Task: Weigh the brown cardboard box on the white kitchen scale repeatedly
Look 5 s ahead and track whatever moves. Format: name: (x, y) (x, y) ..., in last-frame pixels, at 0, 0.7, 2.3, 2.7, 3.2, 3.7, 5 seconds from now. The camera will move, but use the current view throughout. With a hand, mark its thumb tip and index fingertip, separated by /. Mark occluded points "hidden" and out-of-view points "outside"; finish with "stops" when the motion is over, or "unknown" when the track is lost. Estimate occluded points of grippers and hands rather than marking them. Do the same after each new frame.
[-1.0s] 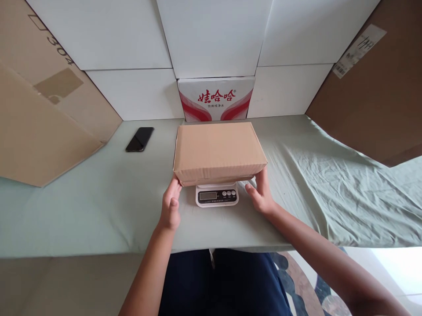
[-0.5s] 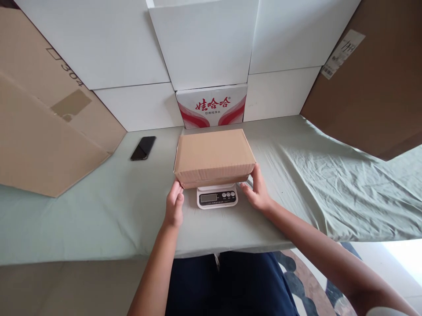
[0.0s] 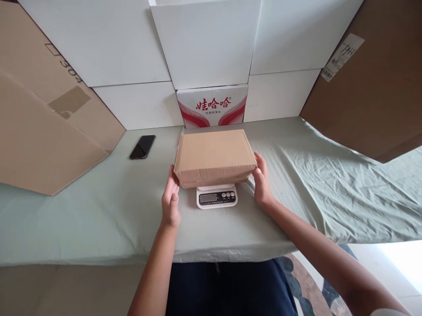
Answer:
brown cardboard box: (215, 157) (215, 158) (209, 138) (210, 137) (208, 130) (214, 157) (215, 158)
left hand: (173, 193)/(171, 168) (179, 186)/(184, 171) (167, 145)/(173, 139) (178, 146)/(188, 142) (176, 156)/(184, 151) (177, 193)/(188, 178) (177, 188)/(186, 171)
right hand: (255, 169)/(254, 153) (258, 168)/(248, 154) (239, 137)/(237, 132) (232, 142)/(232, 132) (235, 157)/(237, 132) (243, 173)/(242, 153) (243, 174)/(244, 154)

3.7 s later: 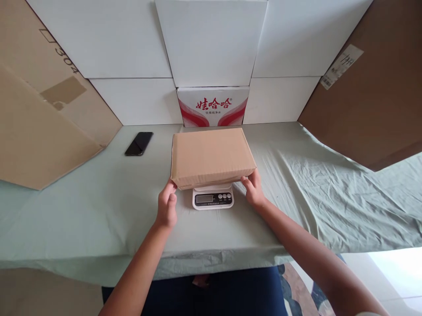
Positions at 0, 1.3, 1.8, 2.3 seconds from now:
brown cardboard box: (212, 157) (213, 158) (215, 153) (210, 136)
left hand: (173, 193)/(185, 178) (174, 188)/(183, 171) (175, 181)/(182, 162) unknown
right hand: (241, 175)/(241, 155) (241, 177)/(243, 156) (243, 168)/(246, 149) (227, 144)/(230, 131)

